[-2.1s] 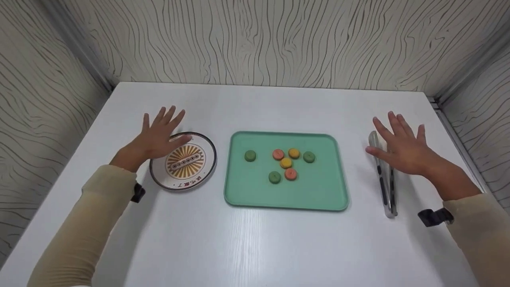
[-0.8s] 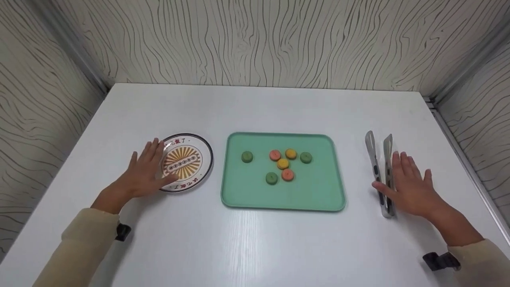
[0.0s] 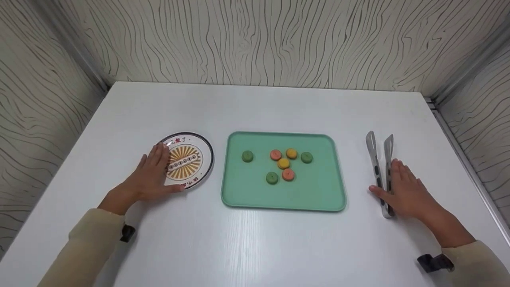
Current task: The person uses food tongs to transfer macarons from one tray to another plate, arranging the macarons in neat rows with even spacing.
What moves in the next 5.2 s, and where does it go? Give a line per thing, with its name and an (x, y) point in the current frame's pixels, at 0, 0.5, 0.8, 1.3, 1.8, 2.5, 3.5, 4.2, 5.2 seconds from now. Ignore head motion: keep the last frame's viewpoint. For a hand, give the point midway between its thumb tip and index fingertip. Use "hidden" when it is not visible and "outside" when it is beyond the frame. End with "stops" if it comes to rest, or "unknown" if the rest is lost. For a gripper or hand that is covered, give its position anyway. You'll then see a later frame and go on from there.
metal food tongs: (384, 175) (386, 176) (386, 176) (386, 176) (387, 174) (387, 170) (391, 162) (388, 162) (377, 160)
right hand: (388, 179) (390, 180) (392, 181) (391, 180) (396, 183) (394, 181) (399, 172) (393, 170) (378, 166)

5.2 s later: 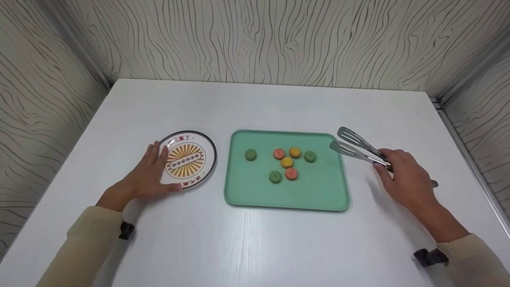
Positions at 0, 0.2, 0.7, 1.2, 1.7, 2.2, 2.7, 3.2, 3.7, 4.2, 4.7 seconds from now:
metal food tongs: (382, 160) (377, 160) (364, 160) (356, 162) (353, 163) (351, 164) stops
right hand: (383, 166) (379, 165) (366, 166) (357, 170) (354, 171) (351, 171) stops

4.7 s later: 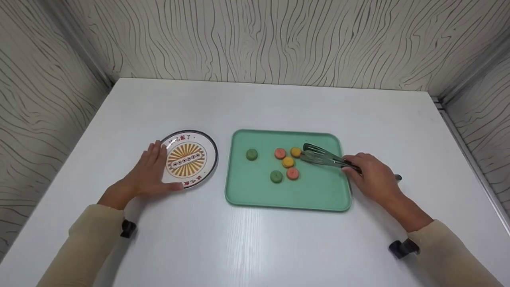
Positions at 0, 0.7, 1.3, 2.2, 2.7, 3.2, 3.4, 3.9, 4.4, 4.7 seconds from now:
metal food tongs: (349, 165) (349, 160) (344, 151) (329, 142) (310, 140) (293, 135) (286, 134) (271, 129) (255, 126) (248, 123)
green macaron: (309, 155) (308, 149) (302, 140) (286, 133) (268, 134) (251, 131) (244, 129) (231, 125) (213, 122) (206, 119)
right hand: (349, 171) (349, 166) (344, 158) (328, 149) (311, 147) (294, 143) (286, 142) (273, 137) (256, 134) (250, 131)

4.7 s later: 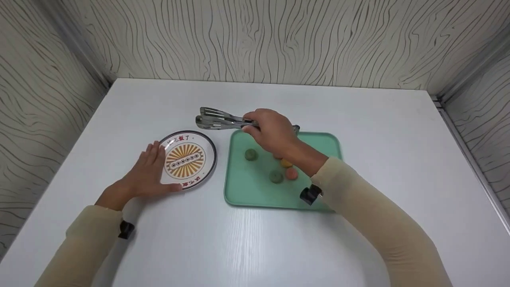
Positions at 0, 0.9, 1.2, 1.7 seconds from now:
metal food tongs: (246, 124) (224, 127) (217, 130) hidden
green macaron: (205, 120) (184, 124) (176, 127) hidden
right hand: (248, 132) (226, 136) (219, 139) unknown

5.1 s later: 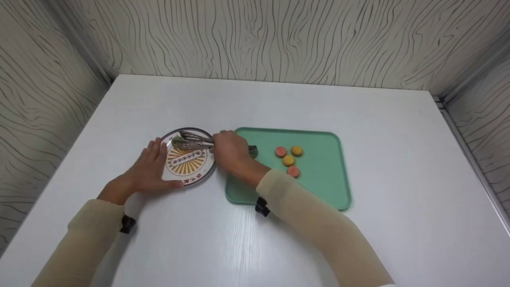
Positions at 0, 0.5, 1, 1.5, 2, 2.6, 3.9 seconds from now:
metal food tongs: (214, 145) (216, 147) (220, 145) (230, 141) (238, 137) (251, 135) (286, 137)
right hand: (220, 154) (223, 155) (226, 154) (233, 149) (239, 147) (251, 143) (286, 144)

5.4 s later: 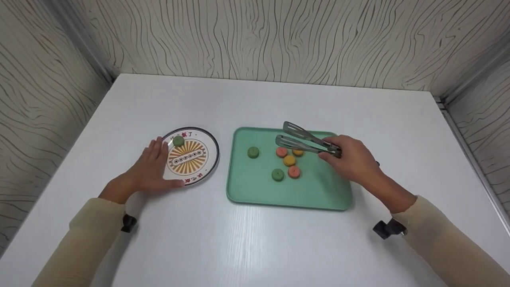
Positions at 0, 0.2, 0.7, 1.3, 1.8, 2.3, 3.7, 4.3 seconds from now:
metal food tongs: (328, 148) (332, 151) (338, 155) (338, 158) (336, 158) stops
right hand: (327, 155) (332, 156) (338, 162) (338, 164) stops

